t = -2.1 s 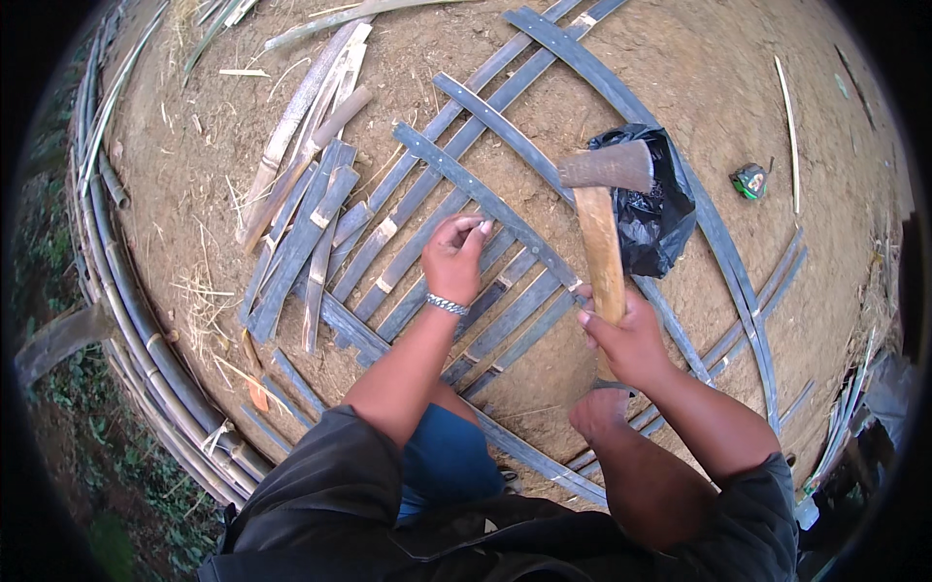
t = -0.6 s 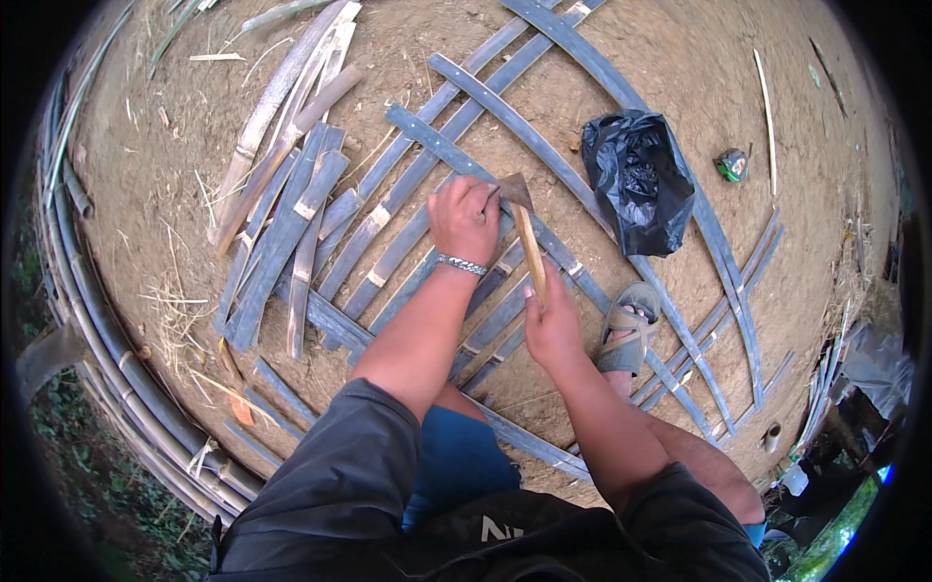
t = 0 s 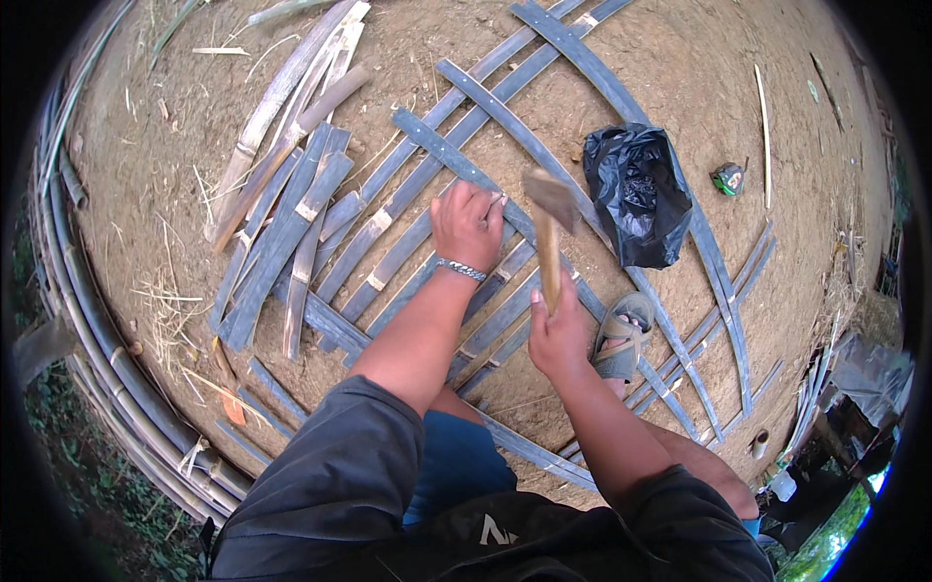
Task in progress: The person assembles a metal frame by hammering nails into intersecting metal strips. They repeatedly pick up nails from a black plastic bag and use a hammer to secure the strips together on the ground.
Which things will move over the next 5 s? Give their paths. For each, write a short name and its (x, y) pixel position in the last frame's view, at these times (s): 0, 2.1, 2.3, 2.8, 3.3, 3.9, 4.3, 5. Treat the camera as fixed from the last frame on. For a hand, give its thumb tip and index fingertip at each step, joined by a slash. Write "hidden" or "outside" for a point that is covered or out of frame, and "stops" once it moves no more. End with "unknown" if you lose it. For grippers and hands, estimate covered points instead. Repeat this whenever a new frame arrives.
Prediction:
hatchet with wooden handle: (548, 233) (546, 229) (543, 230) (602, 218) (555, 247) (609, 294) (557, 243) (708, 227)
left hand: (498, 203)/(495, 202) (481, 107)/(459, 73) (481, 105)/(459, 71) (477, 105)/(458, 72) (483, 101)/(463, 69) (480, 104)/(461, 72) (477, 101)/(459, 69) (466, 103)/(447, 70)
right hand: (535, 295)/(554, 261) (536, 285)/(554, 249) (541, 295)/(558, 262) (555, 295)/(578, 254) (536, 298)/(555, 262) (537, 297)/(551, 271) (526, 294)/(543, 265) (697, 318)/(705, 295)

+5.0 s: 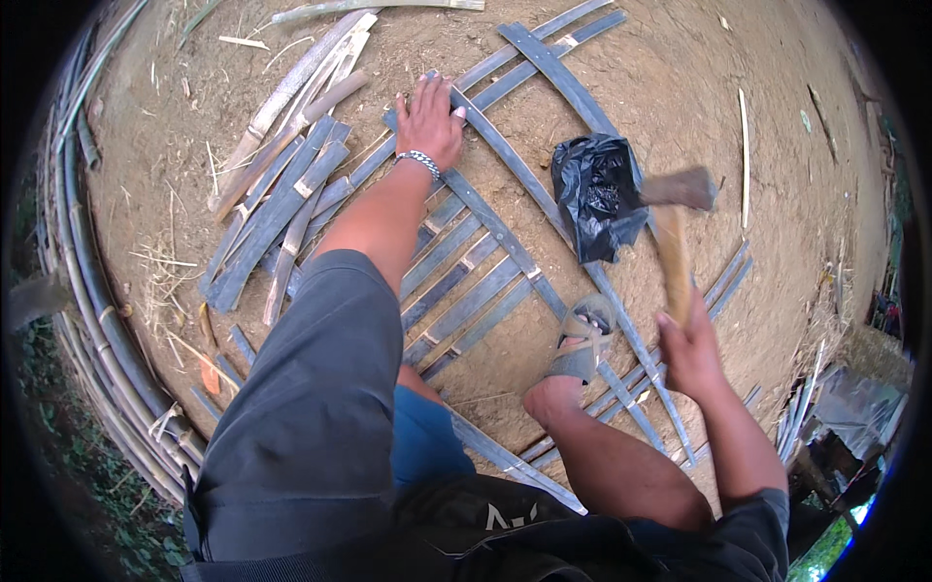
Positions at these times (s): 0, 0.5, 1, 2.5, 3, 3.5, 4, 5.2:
hatchet with wooden handle: (671, 233) (697, 307) (661, 307) (537, 229) (557, 204) (701, 337) (703, 324) (694, 352)
left hand: (457, 110)/(443, 80) (458, 253)/(450, 236) (460, 251)/(452, 233) (470, 155)/(459, 127) (492, 162)/(482, 134) (516, 153)/(487, 126) (782, 460)/(825, 484) (594, 198)/(595, 193)
right hand: (657, 319)/(668, 298) (661, 359)/(670, 346) (637, 368)/(645, 348) (551, 292)/(560, 266) (563, 273)/(572, 251) (678, 376)/(686, 354) (672, 363)/(672, 355) (666, 389)/(667, 380)

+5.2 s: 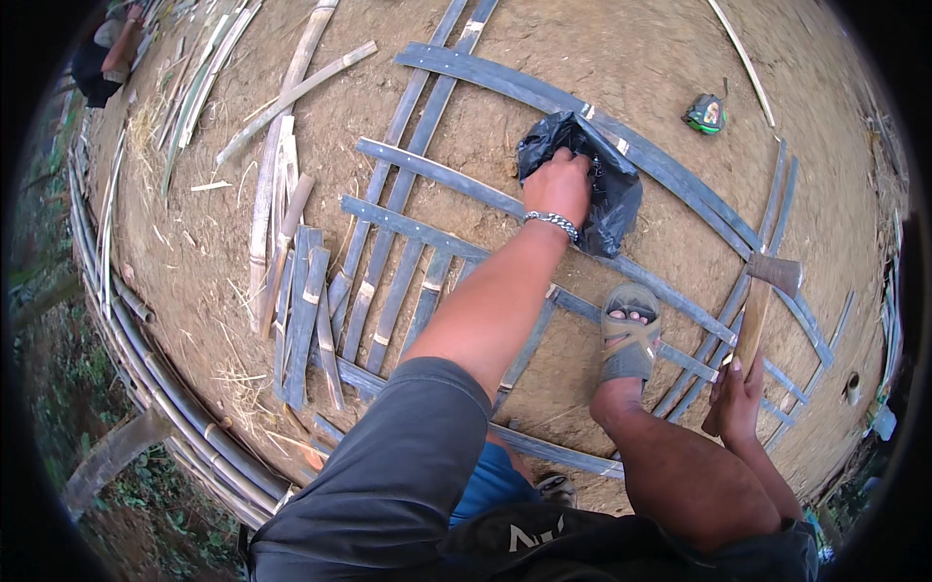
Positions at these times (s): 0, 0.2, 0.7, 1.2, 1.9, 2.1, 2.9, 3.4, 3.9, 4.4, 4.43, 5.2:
hatchet with wooden handle: (757, 303) (754, 307) (754, 303) (722, 250) (632, 287) (629, 281) (539, 261) (534, 284) (525, 278) (530, 284) (520, 281) (543, 287)
small metal nail: hidden hidden (594, 166) (504, 338) (478, 257) (482, 257) (486, 252) stops
left hand: (583, 177)/(583, 171) (580, 176)/(583, 177) (599, 176)/(590, 175) (504, 338)/(500, 326) (481, 259)/(475, 257) (481, 262)/(479, 257) (482, 257)/(481, 253) stops
right hand: (735, 358)/(737, 344) (734, 362)/(734, 352) (736, 354)/(732, 350) (716, 315)/(714, 296) (646, 359)/(642, 327) (642, 354)/(638, 323) (565, 320)/(569, 285) (538, 342)/(551, 305) (542, 337)/(550, 299) stops

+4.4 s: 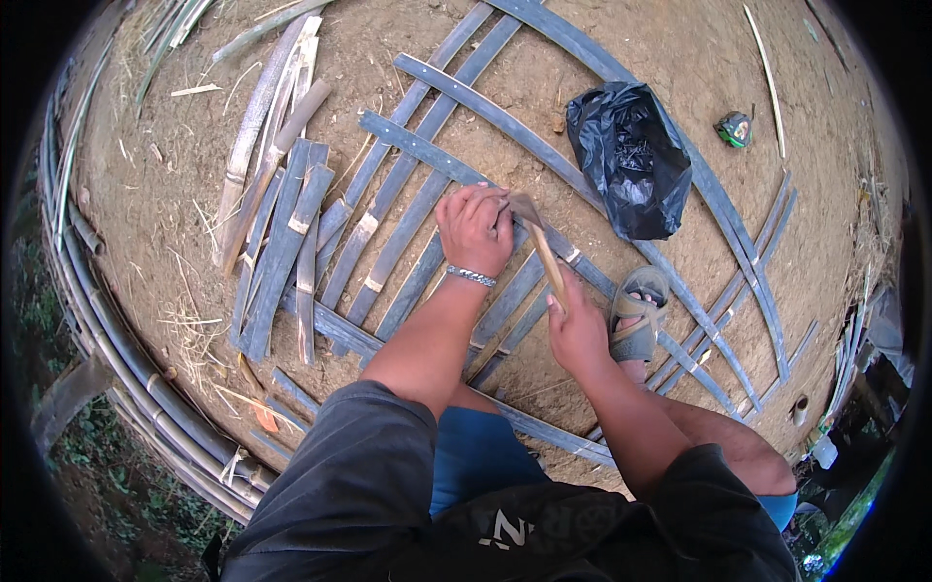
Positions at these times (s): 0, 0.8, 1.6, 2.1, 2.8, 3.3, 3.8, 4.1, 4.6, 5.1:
hatchet with wooden handle: (539, 240) (562, 250) (573, 205) (542, 238) (545, 244) (553, 246) (541, 237) (563, 250) (574, 249) (544, 237)
left hand: (506, 209)/(507, 202) (506, 208)/(507, 200) (464, 215)/(464, 185) (486, 237)/(478, 194) (495, 235)/(472, 185) (503, 231)/(484, 175) unknown
right hand: (555, 299)/(570, 262) (554, 299)/(569, 260) (557, 273)/(578, 240) (544, 298)/(559, 261) (545, 302)/(563, 267) (550, 303)/(564, 262) (553, 299)/(568, 260) (552, 301)/(571, 261) (554, 305)/(568, 267) (545, 293)/(561, 264)

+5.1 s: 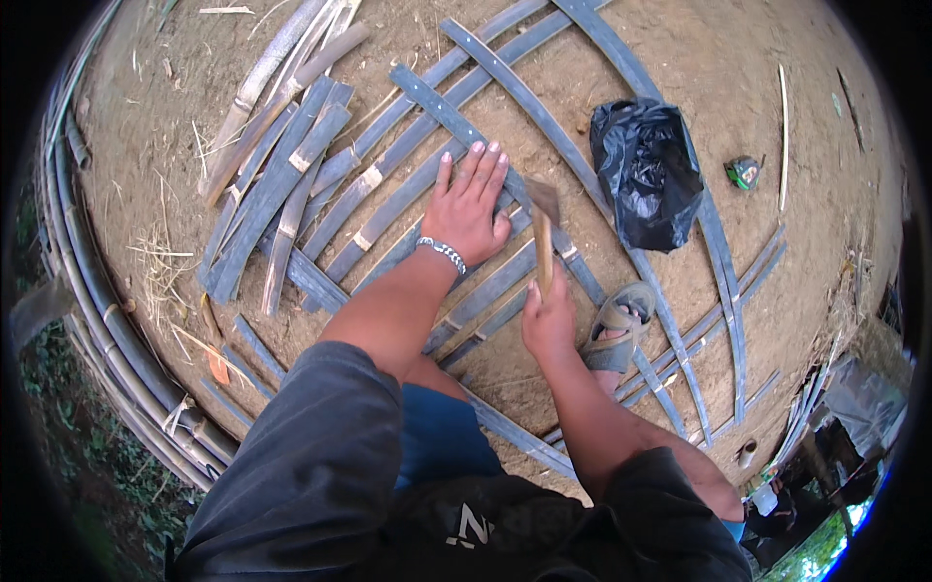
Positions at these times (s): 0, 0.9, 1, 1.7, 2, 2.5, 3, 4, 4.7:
hatchet with wooden handle: (543, 233) (603, 273) (538, 234) (559, 220) (595, 198) (791, 355) (715, 352) (746, 202) (600, 169)
right hand: (533, 287)/(554, 263) (545, 286)/(565, 264) (541, 288)/(558, 265) (547, 286)/(562, 265) (583, 279)/(600, 257) (740, 377)/(750, 367) (676, 392)/(684, 380) (696, 265)/(705, 242) (605, 285)/(622, 230)

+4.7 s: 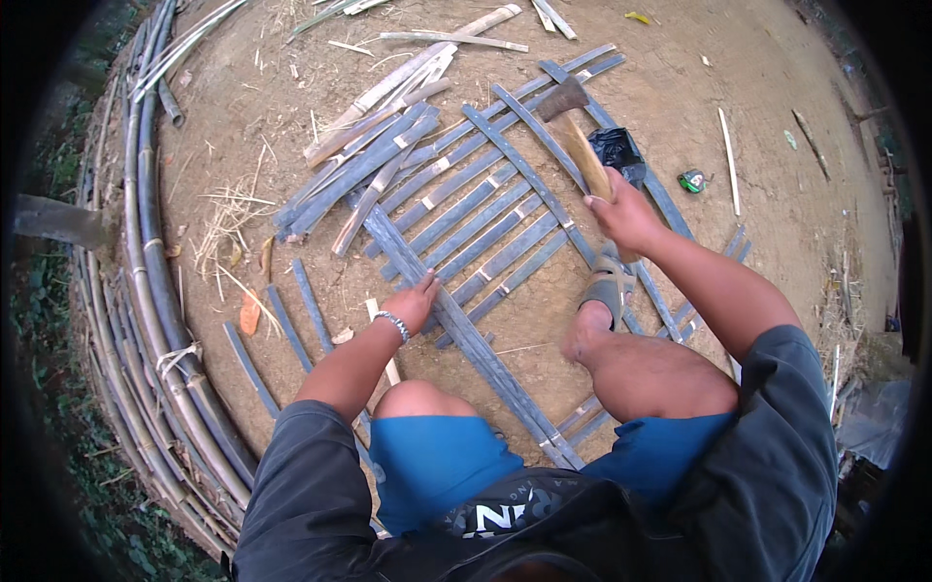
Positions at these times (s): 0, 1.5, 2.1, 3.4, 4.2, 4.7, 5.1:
hatchet with wooden handle: (575, 134) (675, 199) (562, 176) (539, 162) stops
small metal nail: hidden hidden (491, 228) (518, 224) (520, 220) (510, 229) (508, 223)
left hand: (424, 305)/(438, 280) (408, 303)/(429, 281) (485, 230)/(491, 225) (525, 227)/(514, 216) (524, 224)/(515, 216) (520, 231)/(507, 221) (518, 226)/(506, 216)
right hand: (590, 201)/(596, 176) (675, 265)/(683, 247) (577, 224)/(583, 205) (547, 210)/(559, 196) (544, 212)/(556, 200) stops

